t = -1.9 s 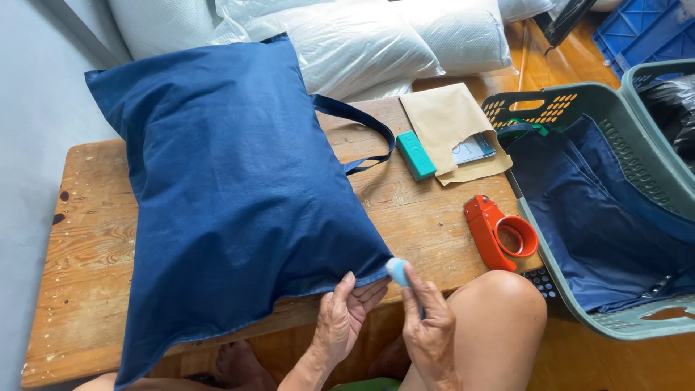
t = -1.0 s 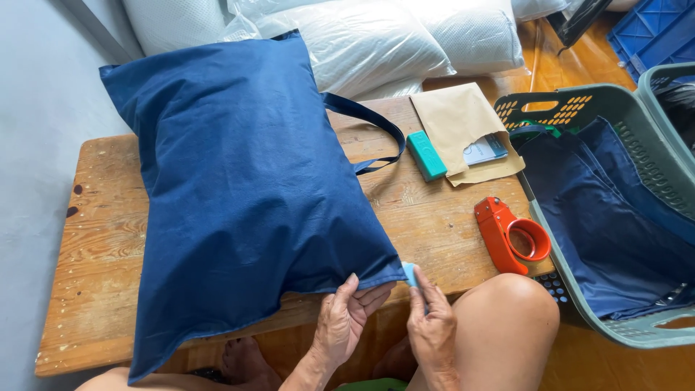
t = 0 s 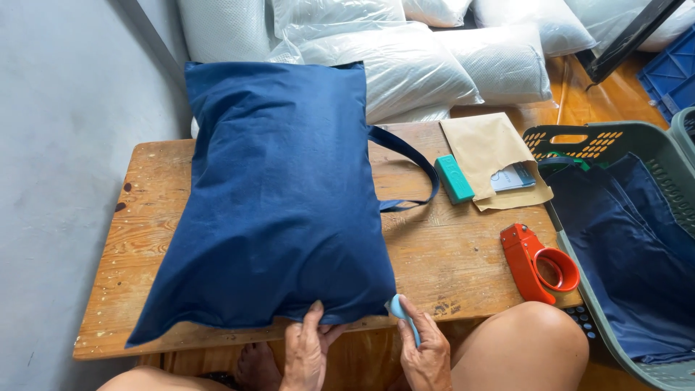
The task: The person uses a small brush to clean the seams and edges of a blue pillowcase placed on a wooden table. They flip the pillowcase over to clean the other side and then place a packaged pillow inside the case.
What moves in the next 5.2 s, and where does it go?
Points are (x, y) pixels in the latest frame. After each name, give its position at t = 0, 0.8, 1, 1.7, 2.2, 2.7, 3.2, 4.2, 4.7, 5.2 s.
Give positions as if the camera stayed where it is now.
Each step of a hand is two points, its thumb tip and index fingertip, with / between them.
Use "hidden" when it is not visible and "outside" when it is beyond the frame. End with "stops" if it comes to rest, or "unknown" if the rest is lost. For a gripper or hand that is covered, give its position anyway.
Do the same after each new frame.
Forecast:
stuffed navy blue pillowcase with handles: (282, 193) (271, 188) (274, 173) (281, 179) (280, 177) (287, 179) (290, 174) (291, 173) (287, 171) (285, 173)
small light blue brush: (405, 316) (375, 253) (342, 299) (333, 291) (287, 273) (302, 293) (304, 308) (335, 323) (342, 318) (348, 281)
left hand: (317, 301)/(333, 309) (259, 272)/(231, 265) (221, 247)/(193, 238) (305, 286)/(285, 290) (302, 305)/(298, 306) (302, 306)/(286, 305) (278, 278)/(297, 264) (302, 275)/(301, 261) (311, 290)/(307, 275) (305, 277)/(301, 273)
right hand: (402, 322)/(402, 297) (379, 259)/(377, 260) (348, 306)/(345, 301) (325, 301)/(332, 278) (291, 272)/(286, 256) (306, 290)/(316, 299) (309, 302)/(323, 314) (339, 318)/(356, 330) (343, 321)/(345, 313) (351, 286)/(351, 274)

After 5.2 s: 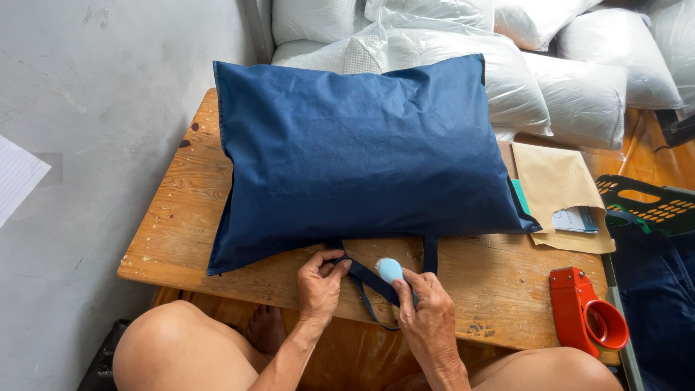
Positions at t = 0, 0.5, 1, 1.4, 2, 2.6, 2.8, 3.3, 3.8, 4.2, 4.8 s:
small light blue brush: (395, 277) (392, 290) (395, 283) (393, 284) (387, 277) (391, 281) (380, 293) (373, 295) (394, 280) (402, 276) (416, 264)
left hand: (349, 261)/(346, 255) (342, 259)/(340, 257) (341, 265)/(341, 254) (359, 271)/(362, 263) (370, 273)/(360, 274) (368, 283)/(363, 283) (361, 289)/(359, 295) (352, 299)/(351, 301) (347, 301)/(350, 307) (392, 275)/(367, 267) (377, 288)/(370, 294)
right hand: (398, 282)/(399, 271) (397, 292)/(394, 280) (401, 288)/(399, 271) (397, 287)/(397, 269) (392, 281)/(390, 261) (396, 285)/(396, 266) (382, 298)/(381, 279) (380, 300)/(376, 279) (405, 285)/(400, 267) (408, 281)/(405, 262) (425, 269)/(418, 250)

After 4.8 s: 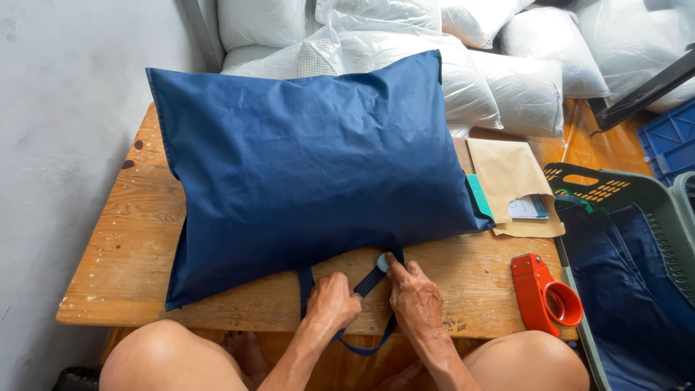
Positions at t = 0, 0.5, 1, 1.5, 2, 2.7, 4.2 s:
stuffed navy blue pillowcase with handles: (315, 168) (313, 169) (314, 169) (318, 170) (329, 161) stops
small light blue brush: (388, 268) (407, 244) (397, 253) (373, 307) (417, 269) (361, 171) (353, 153)
left hand: (352, 297)/(345, 304) (349, 300)/(346, 307) (361, 315)/(354, 320) (362, 318)/(356, 321) (374, 239)/(370, 219) (356, 147)/(353, 158) (347, 138)/(348, 152)
right hand: (397, 272)/(389, 253) (413, 252)/(407, 233) (405, 255)/(394, 241) (377, 303)/(366, 295) (422, 278)/(421, 257) (367, 177)/(359, 157) (354, 157)/(356, 137)

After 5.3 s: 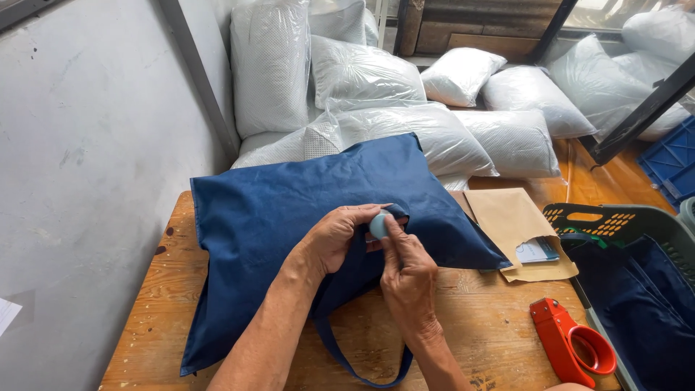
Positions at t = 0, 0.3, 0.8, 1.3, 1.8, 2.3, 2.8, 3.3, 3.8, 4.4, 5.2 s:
stuffed navy blue pillowcase with handles: (326, 234) (328, 232) (323, 231) (326, 233) (325, 229) (325, 224) (335, 230) (340, 232) (332, 229) stops
small light blue brush: (381, 231) (368, 231) (382, 224) (344, 244) (328, 271) (307, 332) (318, 306) (318, 307) (231, 353) (270, 351) (310, 327)
left hand: (383, 205)/(399, 208) (373, 188)/(400, 205) (369, 188)/(390, 192) (364, 207)/(365, 194) (353, 192)/(351, 189) (349, 191)/(349, 193) (247, 267)/(219, 258) (216, 343)/(201, 351) (216, 340)/(204, 343) (232, 344)/(211, 342) (232, 330)/(210, 328)
right hand: (384, 240)/(386, 215) (372, 239)/(371, 214) (388, 233)/(392, 208) (351, 251)/(344, 229) (338, 277)/(326, 255) (317, 335)/(304, 318) (322, 308)/(319, 287) (322, 312)/(320, 293) (242, 359)/(233, 339) (278, 359)/(272, 338) (301, 338)/(315, 312)

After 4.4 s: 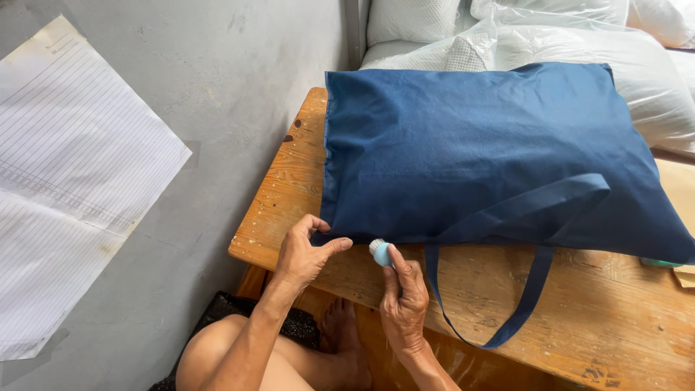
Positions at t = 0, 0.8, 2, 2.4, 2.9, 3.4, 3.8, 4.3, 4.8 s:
stuffed navy blue pillowcase with handles: (483, 157) (486, 155) (492, 157) (490, 156) (504, 162) (502, 168) (498, 169) (504, 169) (492, 170)
small light blue brush: (384, 258) (432, 250) (396, 249) (417, 244) (455, 254) (461, 266) (456, 267) (386, 290) (395, 274)
left hand: (350, 241)/(330, 233) (353, 228)/(334, 221) (399, 202)/(403, 170) (397, 200)/(399, 168) (399, 272)/(391, 279) (356, 259)/(356, 257) (373, 264)/(369, 264) (363, 260)/(366, 266) (357, 266)/(361, 261)
right hand: (389, 269)/(391, 248) (420, 257)/(442, 237) (385, 226)/(392, 238) (403, 214)/(415, 227) (436, 226)/(446, 241) (437, 244)/(451, 264) (435, 244)/(451, 263) (395, 299)/(394, 285) (400, 280)/(401, 273)

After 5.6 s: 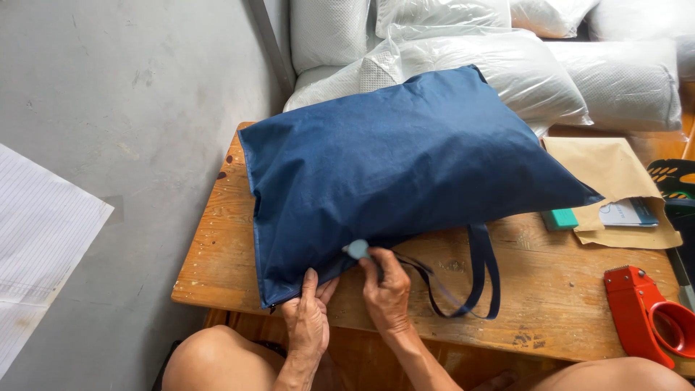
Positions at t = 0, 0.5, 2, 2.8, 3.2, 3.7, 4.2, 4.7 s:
small light blue brush: (363, 255) (399, 259) (388, 196) (379, 243) (378, 240) (457, 226) (371, 242) (400, 230)
left hand: (311, 269)/(315, 264) (351, 256)/(337, 248) (398, 231)/(372, 209) (388, 197)/(372, 199) (382, 197)/(371, 197) (386, 192)/(371, 196) (382, 186)/(373, 190) (381, 189)/(371, 190)
right hand: (365, 260)/(367, 254) (397, 262)/(395, 259) (390, 192)/(390, 180) (381, 250)/(383, 243) (380, 248)/(382, 239) (457, 230)/(463, 227) (371, 248)/(374, 242) (400, 238)/(406, 233)

